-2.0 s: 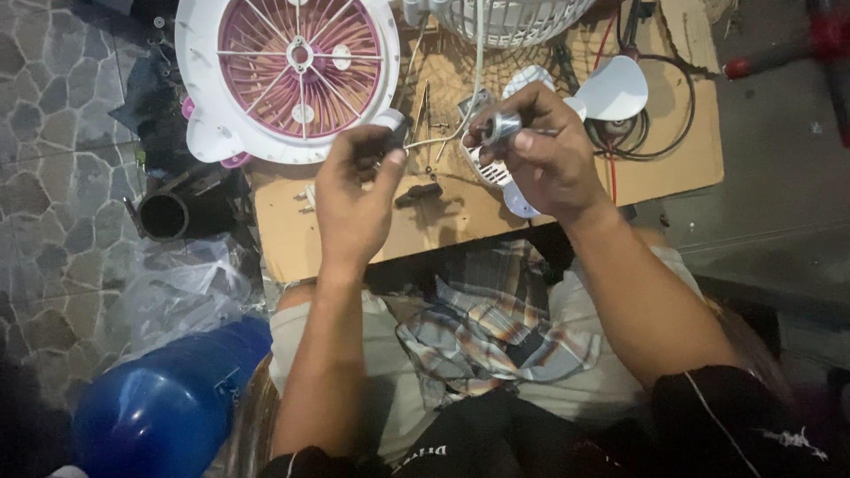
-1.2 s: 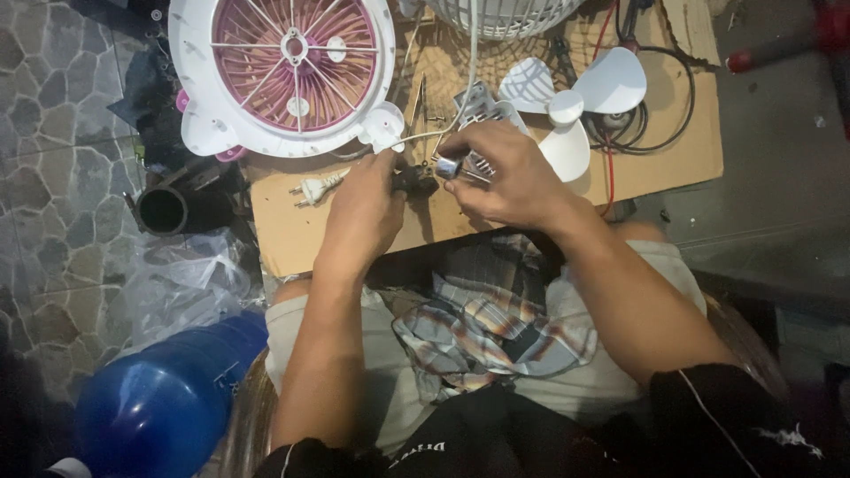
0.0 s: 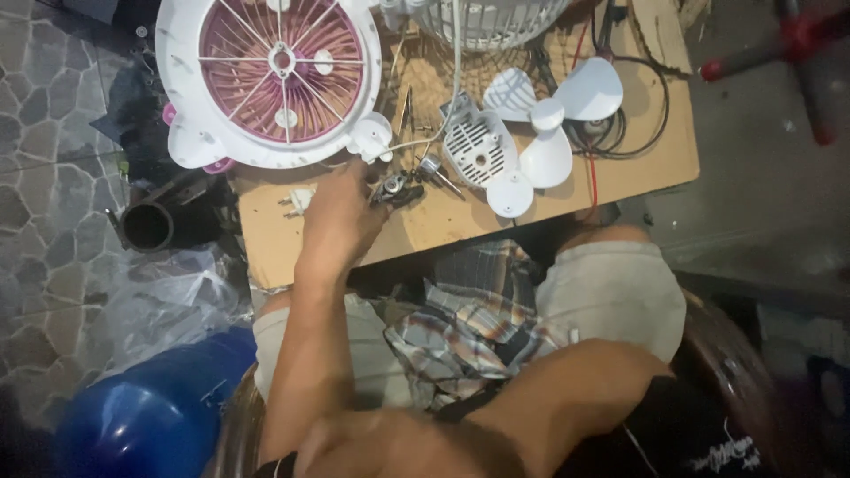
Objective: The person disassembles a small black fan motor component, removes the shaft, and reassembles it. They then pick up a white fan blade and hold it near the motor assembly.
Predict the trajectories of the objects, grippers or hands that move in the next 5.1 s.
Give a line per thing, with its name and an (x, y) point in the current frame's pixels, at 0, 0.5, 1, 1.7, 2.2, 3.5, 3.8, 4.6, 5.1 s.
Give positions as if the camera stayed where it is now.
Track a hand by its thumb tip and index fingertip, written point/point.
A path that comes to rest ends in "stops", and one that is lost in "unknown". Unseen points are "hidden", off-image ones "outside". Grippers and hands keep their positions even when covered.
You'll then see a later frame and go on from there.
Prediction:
silver motor rotor with shaft: (430, 169) (430, 169) (441, 159) (462, 138) (469, 132) (457, 141) (458, 143) stops
black oval bearing bracket: (390, 187) (386, 189) (391, 179) (400, 163) (400, 158) stops
left hand: (382, 208)/(374, 176) (392, 212)/(380, 175) (387, 209)/(384, 182) (399, 178)/(385, 165) (395, 174)/(383, 156) (406, 173)/(389, 141) (410, 174)/(392, 139) (406, 173)/(390, 141) (411, 178)/(396, 147)
right hand: (363, 449)/outside (367, 406)/(354, 395) (424, 182)/(409, 164) (453, 163)/(465, 122) (468, 156)/(466, 109) (459, 151)/(448, 121) (461, 147)/(449, 125) (453, 160)/(445, 126) (454, 167)/(450, 125)

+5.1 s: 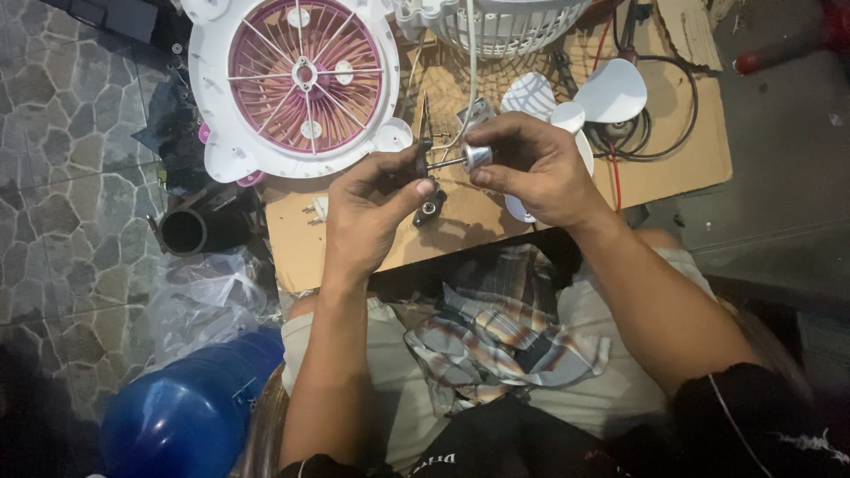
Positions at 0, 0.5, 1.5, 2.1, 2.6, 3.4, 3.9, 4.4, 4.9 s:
black oval bearing bracket: (421, 161) (431, 161) (457, 165) (453, 158) (455, 160) (452, 161) stops
left hand: (432, 185)/(418, 156) (440, 187)/(425, 158) (464, 189)/(444, 151) (457, 181)/(439, 143) (460, 184)/(441, 145) (459, 184)/(442, 144) (461, 186)/(443, 149) (459, 187)/(443, 152) (453, 189)/(441, 155)
right hand: (474, 174)/(470, 133) (470, 174)/(466, 137) (466, 174)/(454, 145) (473, 172)/(455, 144) (475, 176)/(457, 142) (475, 180)/(465, 141) (470, 184)/(464, 141) (470, 188)/(464, 145) (466, 189)/(461, 148)

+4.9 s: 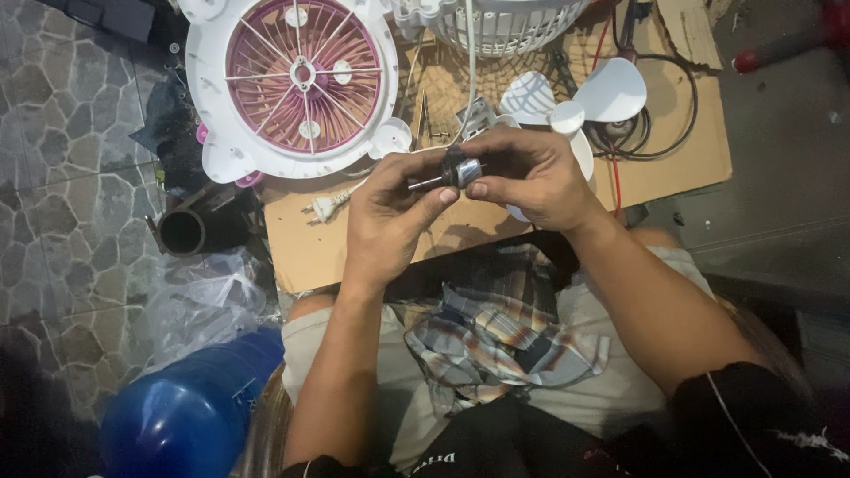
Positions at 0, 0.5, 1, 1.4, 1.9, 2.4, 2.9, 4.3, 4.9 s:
silver motor rotor with shaft: (467, 171) (466, 169) (464, 169) (466, 169) (466, 172) (466, 169) (466, 167) (513, 124) (511, 128)
black oval bearing bracket: (452, 167) (450, 165) (449, 165) (451, 168) (451, 168) (450, 168) (449, 167) (406, 148) (411, 153)
left hand: (452, 189)/(440, 155) (457, 189)/(443, 154) (455, 190)/(440, 154) (462, 192)/(445, 153) (460, 192)/(443, 155) (461, 193)/(446, 155) (458, 193)/(441, 155) (396, 167)/(395, 146) (404, 170)/(403, 150)
right hand: (465, 189)/(460, 148) (463, 187)/(459, 143) (462, 191)/(458, 148) (466, 184)/(457, 144) (464, 187)/(456, 145) (468, 184)/(459, 143) (467, 181)/(458, 140) (522, 132)/(510, 106) (518, 135)/(508, 109)

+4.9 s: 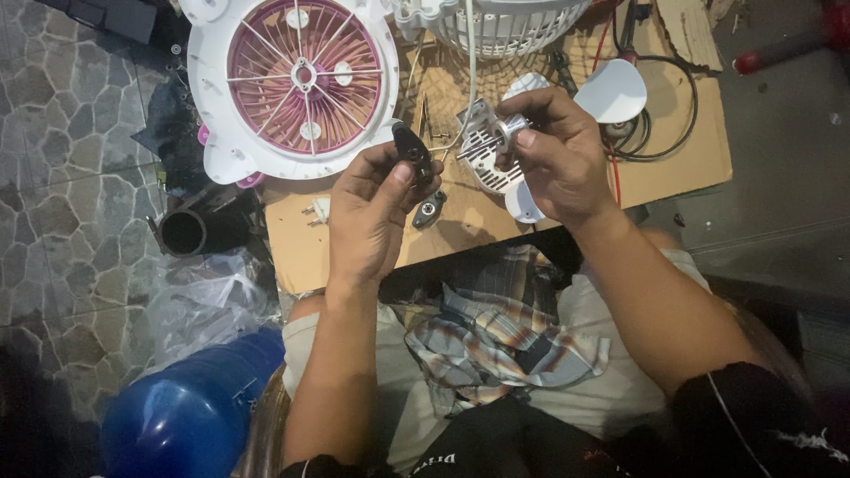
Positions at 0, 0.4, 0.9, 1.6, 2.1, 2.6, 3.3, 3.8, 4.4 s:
silver motor rotor with shaft: (513, 129) (506, 133) (462, 164) (465, 167) (479, 166) hidden hidden (443, 194) (441, 196)
black oval bearing bracket: (413, 154) (416, 154) (428, 159) (450, 163) (460, 167) (457, 172) (436, 174) (452, 178) (448, 181)
left hand: (406, 170)/(405, 151) (410, 172)/(403, 154) (431, 181)/(414, 147) (450, 188)/(436, 156) (463, 190)/(447, 149) (473, 193)/(456, 151) (455, 186)/(443, 141) (452, 198)/(439, 148) (453, 199)/(440, 151)
right hand: (520, 136)/(510, 110) (508, 143)/(499, 97) (464, 184)/(464, 135) (471, 179)/(462, 140) (486, 162)/(462, 150) (488, 150)/(453, 155) (483, 182)/(472, 133) (467, 186)/(462, 154) (468, 188)/(463, 160)

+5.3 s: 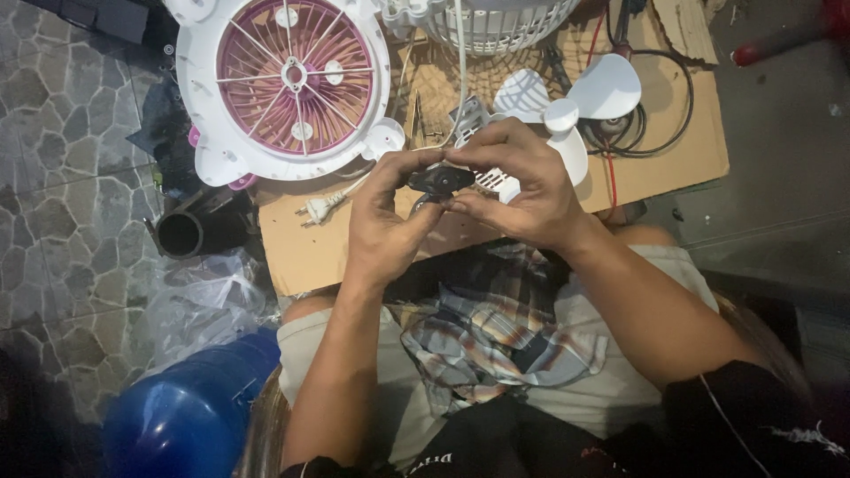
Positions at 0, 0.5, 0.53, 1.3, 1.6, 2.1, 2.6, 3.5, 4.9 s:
silver motor rotor with shaft: hidden hidden hidden (366, 153) (360, 150) (367, 151) (404, 160) (434, 181) (430, 186)
black oval bearing bracket: (441, 179) (451, 182) (451, 182) (423, 188) (398, 198) (410, 182) (410, 182) hidden hidden
black oval bearing bracket: (420, 207) (420, 207) (420, 207) (420, 207) (420, 207) (410, 219) (458, 160) (441, 171) (437, 178)
left hand: (450, 196)/(436, 150) (447, 204)/(445, 155) (448, 204)/(446, 155) (388, 171)/(358, 139) (384, 169)/(353, 136) (389, 169)/(359, 134) (419, 181)/(393, 144) (449, 194)/(433, 162) (456, 194)/(435, 155)
right hand: (452, 198)/(454, 151) (451, 201)/(449, 163) (452, 200)/(449, 163) (440, 179)/(434, 171) (419, 189)/(415, 179) (419, 222)/(417, 215) (481, 149)/(461, 128) (466, 164)/(454, 144) (451, 193)/(447, 159)

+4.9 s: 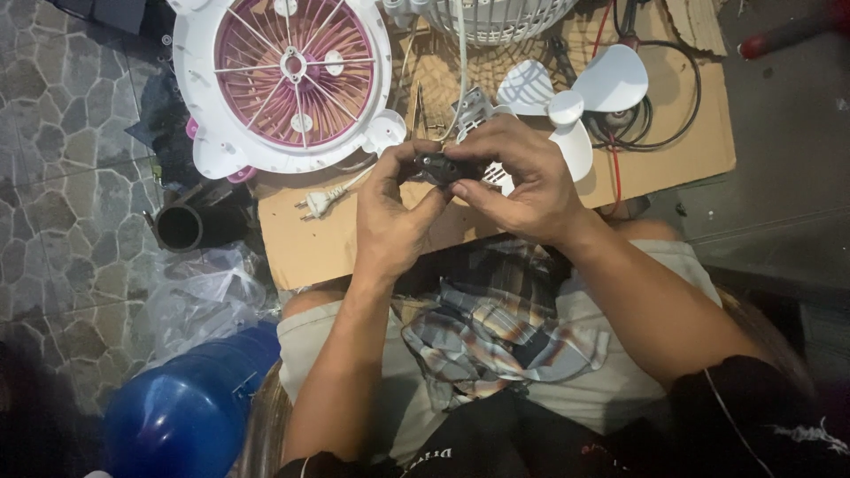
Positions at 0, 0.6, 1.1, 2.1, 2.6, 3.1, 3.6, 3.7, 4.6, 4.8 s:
left hand: (460, 184)/(438, 145) (458, 188)/(440, 147) (460, 187)/(439, 146) (457, 191)/(440, 150) (458, 189)/(432, 146) (454, 186)/(416, 135) stops
right hand: (456, 183)/(451, 148) (454, 181)/(452, 150) (451, 185)/(450, 146) (455, 187)/(452, 152) (454, 186)/(455, 155) (473, 175)/(453, 146) (459, 180)/(454, 152) (459, 181)/(454, 151) (457, 192)/(470, 151) (474, 178)/(463, 154)

